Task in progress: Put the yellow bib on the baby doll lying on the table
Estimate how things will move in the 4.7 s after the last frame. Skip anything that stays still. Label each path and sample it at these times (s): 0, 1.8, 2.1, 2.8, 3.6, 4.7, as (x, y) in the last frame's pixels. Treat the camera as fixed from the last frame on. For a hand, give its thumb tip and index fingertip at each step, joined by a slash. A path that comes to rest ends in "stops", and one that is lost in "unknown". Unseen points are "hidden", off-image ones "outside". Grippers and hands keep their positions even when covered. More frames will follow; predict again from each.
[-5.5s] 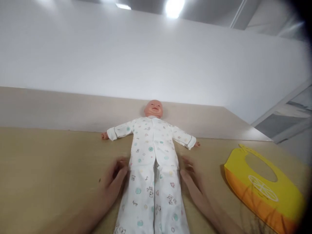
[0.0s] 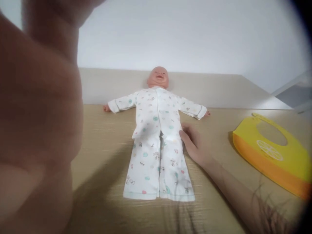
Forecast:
yellow bib with orange pocket: (270, 151) hidden hidden (170, 95) (156, 97) (159, 104)

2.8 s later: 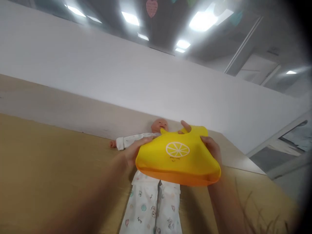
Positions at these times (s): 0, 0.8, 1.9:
yellow bib with orange pocket: (178, 155) (166, 150) (164, 152)
left hand: (154, 139)/(161, 138) (157, 128)/(157, 125) (155, 128)/(155, 128)
right hand: (200, 137)/(187, 125) (187, 133)/(180, 133) (181, 133)/(179, 131)

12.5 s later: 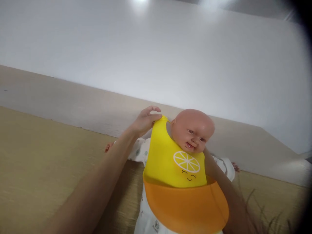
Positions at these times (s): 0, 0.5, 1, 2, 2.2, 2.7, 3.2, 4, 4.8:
baby doll in white pajamas: hidden (180, 184) (181, 190) (180, 198) (181, 211) (181, 211) (181, 211) (181, 211) (177, 201)
yellow bib with orange pocket: (181, 175) (184, 175) (185, 175) (182, 170) (183, 169) (187, 174) (185, 171) stops
left hand: (162, 116)/(160, 111) (162, 128)/(171, 126) (162, 126)/(167, 122) (164, 131)/(161, 125) (163, 135)/(164, 128) (157, 152)/(156, 151) (156, 150)/(155, 148) (152, 151)/(151, 146) (137, 143)/(135, 131)

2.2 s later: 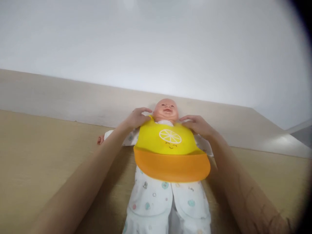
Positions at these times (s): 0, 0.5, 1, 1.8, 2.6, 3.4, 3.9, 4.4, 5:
left hand: (151, 119)/(152, 114) (142, 132)/(143, 132) (142, 131)/(142, 130) (137, 131)/(139, 128) (124, 127)/(123, 117) (112, 143)/(111, 132) unknown
right hand: (181, 124)/(179, 122) (205, 144)/(199, 150) (211, 158)/(201, 156) (204, 163)/(202, 164) (226, 138)/(225, 139) (221, 160)/(224, 149) (202, 217)/(194, 213) (212, 191)/(214, 186) (206, 173)/(202, 158)

